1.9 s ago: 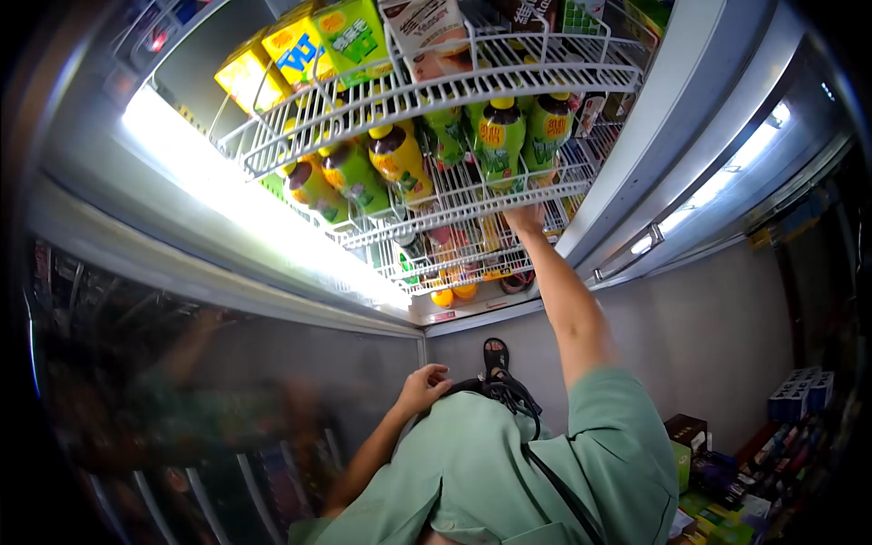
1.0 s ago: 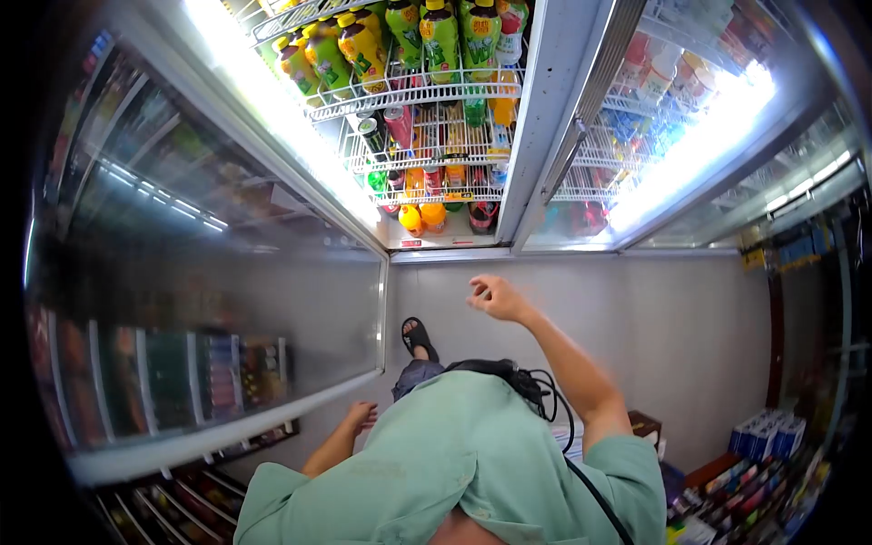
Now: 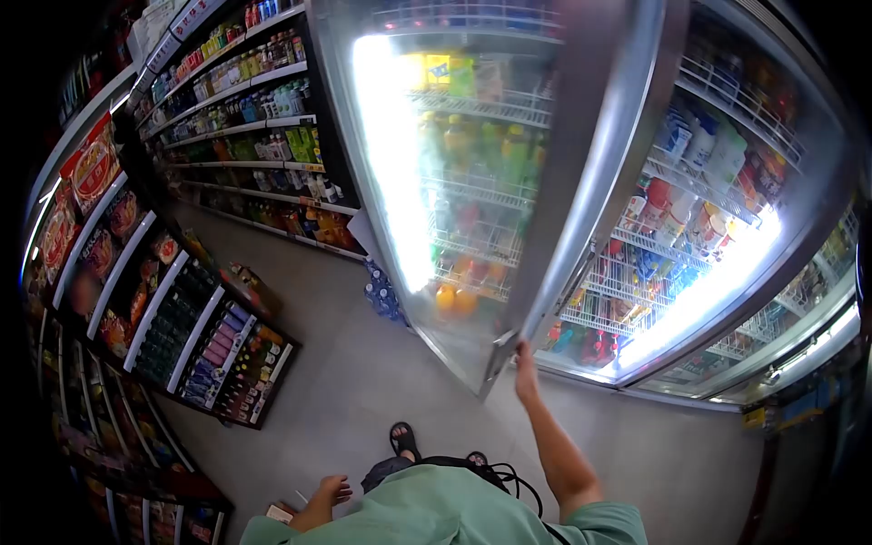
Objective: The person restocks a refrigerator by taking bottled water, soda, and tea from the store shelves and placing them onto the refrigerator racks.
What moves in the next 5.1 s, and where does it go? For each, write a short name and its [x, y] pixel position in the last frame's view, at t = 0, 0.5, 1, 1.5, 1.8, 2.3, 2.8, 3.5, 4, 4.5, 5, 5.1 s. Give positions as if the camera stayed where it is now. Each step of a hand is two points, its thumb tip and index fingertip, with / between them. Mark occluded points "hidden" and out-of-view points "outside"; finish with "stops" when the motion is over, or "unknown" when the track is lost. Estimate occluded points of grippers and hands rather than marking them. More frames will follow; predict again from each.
glass refrigerator door: [470, 204] [504, 207] [428, 213] stops
left hand: [345, 476]/[345, 479] [305, 402]/[308, 405] [165, 221]/[166, 217] [175, 141]/[177, 138] [183, 134]/[185, 131] [188, 139]/[188, 137] [212, 227]/[213, 231] [189, 244]/[191, 244] [180, 218]/[182, 220] [181, 167]/[182, 169] [182, 152]/[182, 152] [179, 155]/[178, 155]
right hand: [523, 348]/[513, 339] [571, 328]/[567, 327] [326, 291]/[333, 297] [274, 229]/[279, 235] [254, 212]/[258, 217] [234, 186]/[237, 190] [219, 179]/[222, 182] [209, 182]/[213, 184] [212, 184]/[214, 186] [213, 178]/[212, 181] [195, 175]/[196, 177] [186, 171]/[189, 170]

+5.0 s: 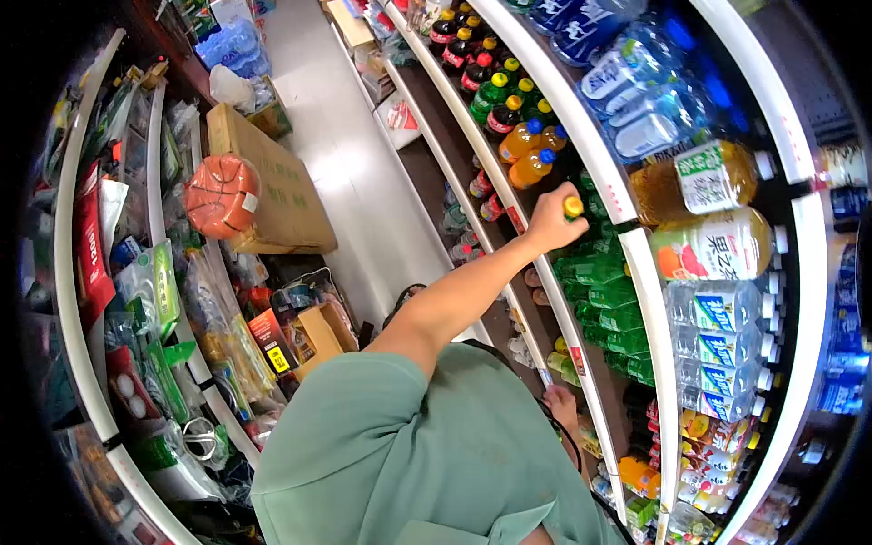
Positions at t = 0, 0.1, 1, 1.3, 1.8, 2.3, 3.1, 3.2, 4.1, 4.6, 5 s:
green soda bottle with yellow cap: [572, 218] [530, 204] [598, 393] [585, 435] [604, 471] outside outside outside outside outside outside
green soda bottle with yellow cap: hidden hidden hidden hidden [563, 257] [615, 507] outside outside outside outside outside
left hand: [581, 221]/[578, 205] [557, 206]/[553, 200] [600, 174]/[595, 163] [594, 171]/[588, 154] [573, 246]/[568, 234] [635, 501]/[632, 495] outside outside outside outside outside
right hand: [548, 392]/[546, 394] [542, 367]/[547, 359] [553, 404]/[583, 394] [537, 436]/[564, 432] [549, 455]/[572, 443] [555, 517]/[571, 515] outside outside outside outside outside

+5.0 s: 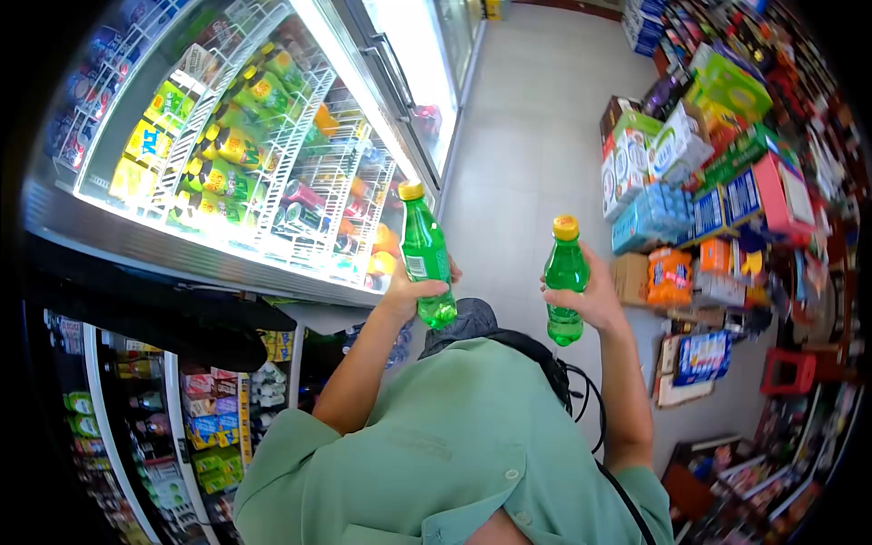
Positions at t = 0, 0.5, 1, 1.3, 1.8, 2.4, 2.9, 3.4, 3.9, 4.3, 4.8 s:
glass refrigerator door: [252, 157] [271, 120] [308, 97] [326, 67] [437, 188] [381, 275] stops
green soda bottle with yellow cap: [565, 282] [573, 74] [565, 18] outside [495, 32] [320, 98] [318, 98] [316, 98] [314, 98] [314, 98] hidden
green soda bottle with yellow cap: [425, 259] [396, 82] [393, 62] [435, 67] [589, 176] [487, 185] [448, 197] [429, 177] [443, 144] [379, 129] [321, 136]
left hand: [441, 291]/[448, 258] [416, 82]/[394, 78] [413, 56]/[392, 57] [459, 61]/[437, 63] [595, 152]/[577, 173] [502, 166]/[485, 180] [461, 172]/[444, 189] [427, 164]/[424, 163] [428, 153]/[455, 115] [426, 173]/[429, 182] [466, 170]/[467, 180]
right hand: [547, 297]/[555, 261] [572, 98]/[564, 95] [558, 26]/[551, 38] [541, 18]/[538, 30] [484, 81]/[464, 76] [325, 132]/[318, 112] [298, 145]/[293, 136] [362, 158]/[364, 161] [408, 129]/[421, 150] [387, 127]/[370, 120] [318, 138]/[313, 124]

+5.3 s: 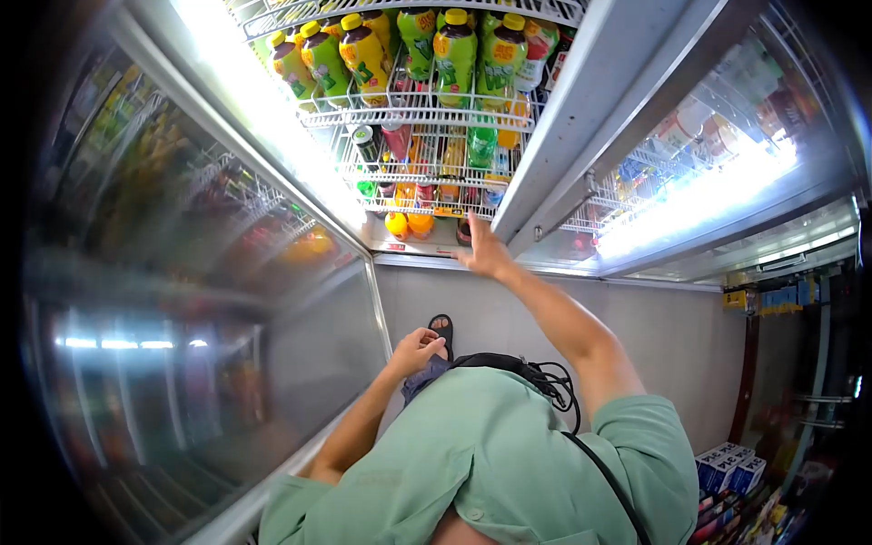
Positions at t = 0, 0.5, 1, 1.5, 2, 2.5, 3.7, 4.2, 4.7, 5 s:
glass refrigerator door: [198, 293] [198, 293] [276, 190] [375, 92] [400, 117] stops
left hand: [440, 341]/[435, 338] [396, 424]/[389, 424] [463, 380]/[457, 368] [540, 258]/[528, 239] [491, 357]/[486, 349] [416, 472]/[411, 466] [330, 460]/[332, 449] [395, 450]/[397, 435] [417, 439]/[418, 424] [385, 460]/[382, 449]
right hand: [457, 253]/[477, 211] [556, 374]/[560, 359] [566, 407]/[569, 401] [564, 451]/[560, 452] [571, 446]/[568, 445] [545, 388]/[544, 383] [458, 378]/[453, 373] [528, 409]/[523, 405] [537, 415]/[534, 417] [519, 380]/[518, 382]

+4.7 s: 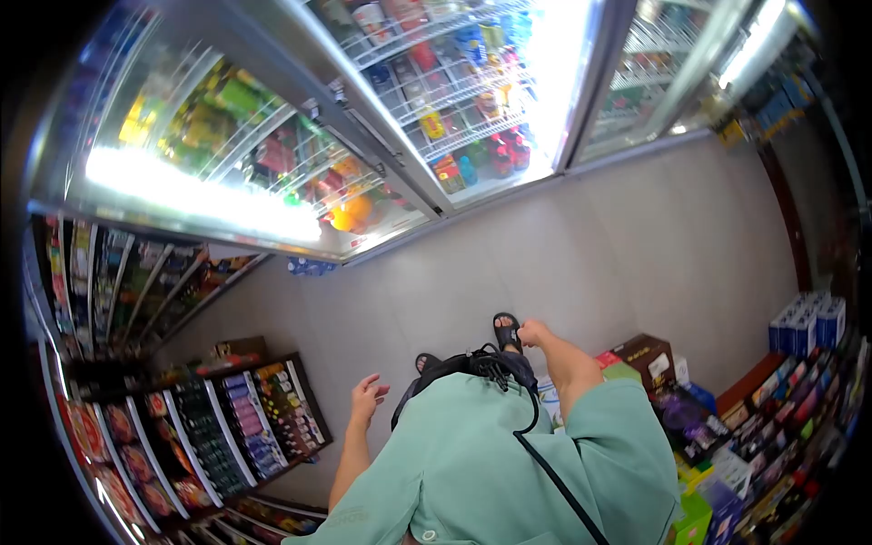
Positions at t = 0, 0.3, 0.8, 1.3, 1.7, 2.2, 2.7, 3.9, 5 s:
left hand: [376, 390]/[379, 376] [375, 424]/[374, 415] [342, 426]/[342, 421] [297, 394]/[298, 388] [247, 366]/[249, 361] [191, 352]/[192, 350] [190, 360]/[191, 356] [150, 369]/[151, 369] [108, 346]/[107, 343]
right hand: [522, 335]/[522, 339] [480, 304]/[483, 307] [341, 294]/[347, 293] [259, 291]/[263, 290] [214, 298]/[219, 297] [172, 310]/[176, 308] [161, 318]/[164, 316] [114, 350]/[113, 348] [98, 344]/[95, 343]

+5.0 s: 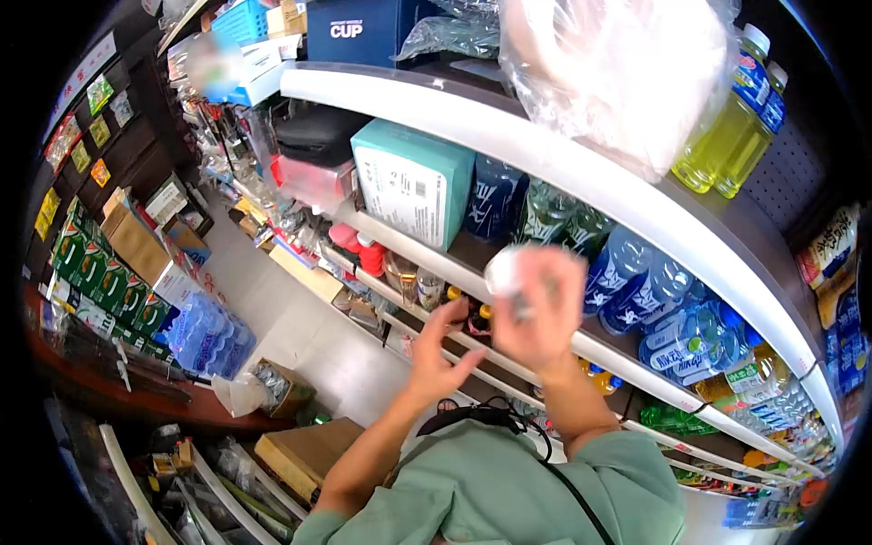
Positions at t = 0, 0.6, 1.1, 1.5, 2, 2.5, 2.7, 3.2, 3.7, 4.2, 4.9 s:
green-label sports drink bottle: [518, 289] [395, 292] [327, 284] [349, 327] [357, 348] [345, 334] [341, 357] [382, 376] [406, 384] hidden hidden
green-label sports drink bottle: [542, 215] [528, 200] [351, 251] [391, 348] [399, 367] [359, 379] hidden hidden hidden hidden hidden
green-label sports drink bottle: [585, 232] [585, 232] [585, 232] [585, 232] [572, 217] [383, 341] [358, 385] [385, 413] [399, 424] [405, 425] [394, 417]
blue-label sports drink bottle: [612, 270] [612, 270] [612, 270] [612, 270] [612, 270] [612, 270] [612, 270] [611, 272] [571, 335] [416, 389] [407, 380]
blue-label sports drink bottle: [646, 293] [646, 293] [646, 293] [646, 293] [646, 293] [646, 293] [646, 293] [646, 293] [646, 293] [646, 293] [602, 315]
left hand: [475, 352]/[462, 313] [376, 319]/[415, 279] [315, 278]/[371, 253] [333, 304]/[416, 310] [334, 317]/[424, 337] [339, 312]/[390, 342] [355, 345]/[379, 372] [395, 378]/[395, 390] [444, 358]/[432, 394] [425, 365]/[432, 396] [421, 366]/[419, 389]
right hand: [509, 286]/[526, 259] [520, 193]/[560, 172] [343, 263]/[367, 232] [468, 239]/[517, 234] [544, 207]/[575, 204] [412, 345]/[441, 316] [401, 364]/[406, 353] [621, 260]/[656, 261] [539, 363]/[604, 346] [468, 417]/[487, 387] [584, 313]/[629, 304]

